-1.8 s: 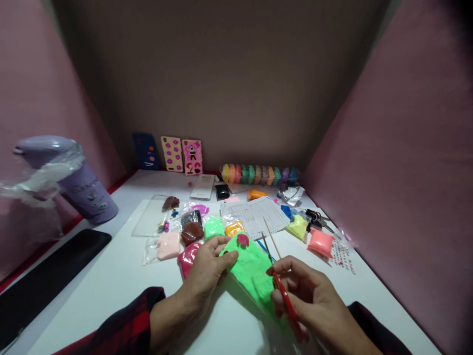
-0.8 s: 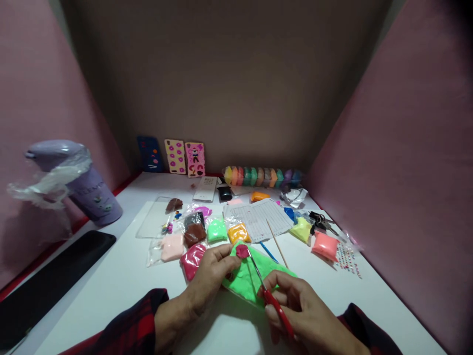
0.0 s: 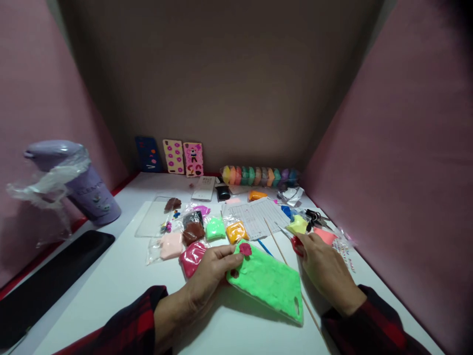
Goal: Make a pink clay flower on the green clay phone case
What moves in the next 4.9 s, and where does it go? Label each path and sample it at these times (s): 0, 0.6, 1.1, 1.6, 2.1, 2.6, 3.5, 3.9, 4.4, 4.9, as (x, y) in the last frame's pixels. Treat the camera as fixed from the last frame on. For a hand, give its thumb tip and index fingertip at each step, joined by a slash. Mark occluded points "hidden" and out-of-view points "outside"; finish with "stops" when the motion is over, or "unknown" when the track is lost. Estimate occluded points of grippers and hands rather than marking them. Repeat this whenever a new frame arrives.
green clay phone case with pink flower: (266, 282) (271, 288) (273, 305) (269, 297) (266, 292) (267, 293) (266, 295) stops
blue sculpting tool: (265, 248) (265, 248) (277, 251) (279, 268) (286, 300) (297, 316) (289, 311) stops
left hand: (250, 256)/(248, 265) (251, 262)/(247, 276) (253, 267)/(247, 280) (251, 261)/(245, 277) (250, 261)/(244, 273) (250, 263)/(245, 271) (254, 268)/(246, 271) stops
right hand: (303, 245)/(297, 242) (288, 250)/(284, 253) (292, 260)/(287, 266) (285, 269)/(277, 272) (294, 294)/(284, 303) (280, 298)/(270, 297) (274, 295)/(264, 295) (277, 297)/(264, 294) (274, 297)/(263, 294) (276, 297)/(262, 289)

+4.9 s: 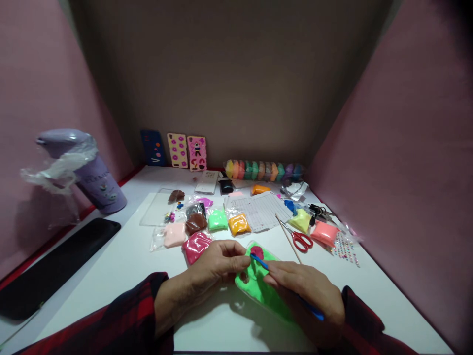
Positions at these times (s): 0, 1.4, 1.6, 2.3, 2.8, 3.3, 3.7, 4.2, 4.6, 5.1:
green clay phone case with pink flower: (266, 283) (266, 282) (266, 282) (266, 281) (266, 282) (266, 282) (267, 283) (267, 285) (273, 288) (274, 308)
blue sculpting tool: (286, 286) (289, 286) (289, 286) (291, 286) (289, 285) (294, 287) (302, 285) (299, 283) (296, 254) (266, 235)
left hand: (255, 259)/(247, 262) (254, 259)/(247, 261) (254, 260)/(247, 262) (254, 258)/(247, 262) (254, 259)/(248, 261) (252, 258)/(248, 262) (253, 257)/(249, 260) (253, 258)/(253, 259) (251, 260)/(252, 260) (248, 269)/(250, 265)
right hand: (277, 284)/(262, 275) (275, 282)/(267, 278) (274, 281)/(267, 279) (276, 278)/(268, 278) (275, 281)/(267, 278) (277, 277)/(271, 280) (287, 276)/(282, 279) (287, 276)/(283, 279) (288, 250)/(281, 247) (301, 226)/(286, 212)

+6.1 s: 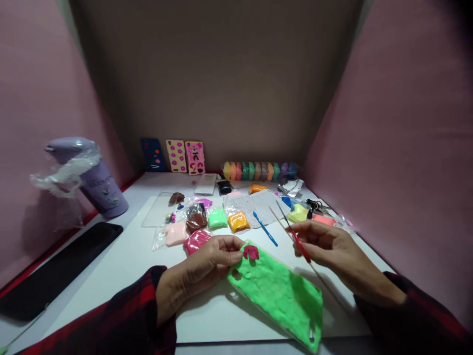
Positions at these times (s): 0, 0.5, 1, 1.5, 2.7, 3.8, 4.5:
green clay phone case with pink flower: (275, 290) (260, 271) (257, 268) (258, 266) (259, 263) stops
red-handled scissors: (295, 236) (285, 277) (269, 279) (264, 278) (263, 275) (263, 275) (267, 282)
left hand: (247, 258)/(249, 254) (245, 246)/(247, 246) (248, 251)/(246, 250) (248, 249)/(244, 249) (247, 254)/(243, 250) (246, 251)/(245, 247) (245, 248)/(245, 246)
right hand: (291, 246)/(286, 235) (286, 314)/(285, 291) (270, 305)/(275, 292) (265, 299)/(270, 291) (264, 289)/(269, 289) (261, 297)/(269, 292) (265, 307)/(272, 300)

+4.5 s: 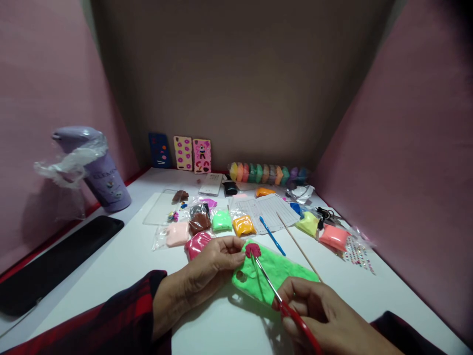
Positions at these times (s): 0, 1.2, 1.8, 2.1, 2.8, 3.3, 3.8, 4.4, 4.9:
red-handled scissors: (281, 302) (280, 295) (279, 296) (279, 296) (278, 298) (282, 295) (282, 295) (282, 294) (286, 293)
left hand: (252, 256)/(252, 254) (254, 262)/(252, 256) (254, 264)/(250, 256) (255, 265)/(252, 257) (261, 256)/(258, 255) (261, 255)/(262, 255) (260, 255)/(261, 256) (257, 256)/(258, 257) (252, 256)/(251, 254)
right hand: (273, 327)/(281, 319) (270, 311)/(280, 310) (268, 312)/(279, 306) (268, 306)/(280, 309) (270, 320)/(280, 313) (270, 314)/(278, 305) (272, 308)/(278, 302) (273, 306)/(280, 301) (276, 304)/(283, 303)

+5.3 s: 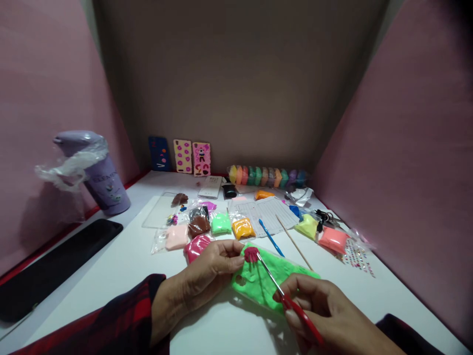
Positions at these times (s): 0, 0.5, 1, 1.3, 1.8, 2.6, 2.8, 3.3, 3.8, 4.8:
green clay phone case with pink flower: (271, 279) (270, 279) (270, 280) (269, 280) (269, 280) (270, 281) (278, 288) (281, 296) (280, 305) (273, 296)
red-handled scissors: (284, 297) (284, 296) (284, 296) (284, 296) (284, 295) (288, 296) (308, 275) (301, 231) (299, 240) (299, 240)
blue sculpting tool: (271, 238) (271, 238) (271, 238) (271, 238) (271, 238) (271, 238) (271, 238) (271, 238) (282, 231) (289, 295)
right hand: (276, 308)/(282, 307) (277, 306)/(283, 306) (277, 305)/(282, 305) (276, 307)/(283, 306) (279, 306)/(284, 305) (282, 306)/(283, 303) (299, 281)/(293, 277) (307, 238)/(296, 234) (292, 241)/(286, 244) (277, 281)/(302, 307)

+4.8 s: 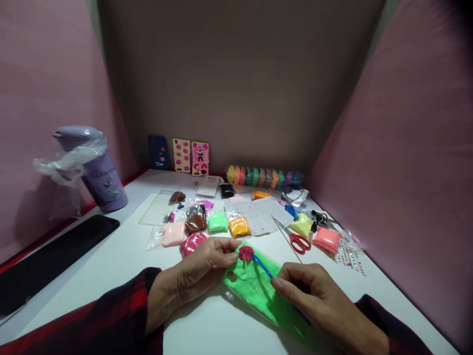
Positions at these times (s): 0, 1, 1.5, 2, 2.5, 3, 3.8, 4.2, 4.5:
right hand: (270, 276)/(294, 301) (271, 276)/(292, 301) (272, 274)/(292, 300) (272, 276)/(291, 300) (272, 273)/(291, 300) (272, 276)/(293, 302) (271, 278)/(292, 305) (273, 281)/(287, 308) (274, 280)/(282, 306)

